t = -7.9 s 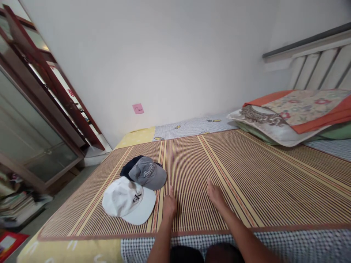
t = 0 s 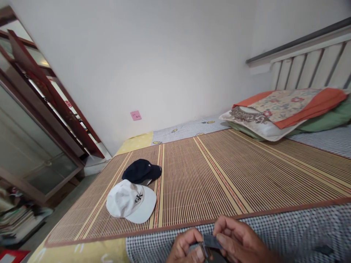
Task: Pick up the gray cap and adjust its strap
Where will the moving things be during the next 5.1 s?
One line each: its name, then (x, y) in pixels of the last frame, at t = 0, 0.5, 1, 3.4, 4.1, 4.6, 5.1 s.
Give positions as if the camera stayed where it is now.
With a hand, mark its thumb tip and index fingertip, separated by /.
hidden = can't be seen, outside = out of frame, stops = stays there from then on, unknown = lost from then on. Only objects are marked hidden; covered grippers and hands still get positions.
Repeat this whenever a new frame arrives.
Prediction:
gray baseball cap: (208, 253) (210, 251) (209, 253) (217, 257) (221, 259) (220, 255) (220, 251)
right hand: (215, 229)/(217, 238) (215, 227)/(216, 235) (215, 235)/(217, 245) (218, 235)/(217, 246) (225, 223)/(218, 225) (219, 231)/(217, 236) (219, 224)/(215, 223)

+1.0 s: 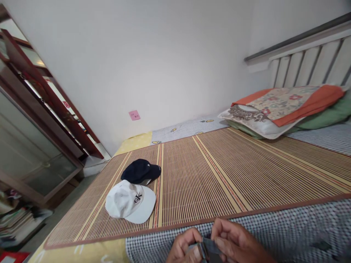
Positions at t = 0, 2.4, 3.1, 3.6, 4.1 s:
gray baseball cap: (208, 253) (216, 257) (220, 259) (219, 255) (219, 250)
left hand: (201, 245)/(201, 251) (212, 247)/(212, 259) (212, 248)/(212, 251) (217, 250)/(210, 245) (216, 236)/(207, 232)
right hand: (213, 235)/(216, 244) (216, 235)/(216, 246) (224, 223)/(217, 224) (218, 230)/(216, 235) (218, 223)/(214, 222)

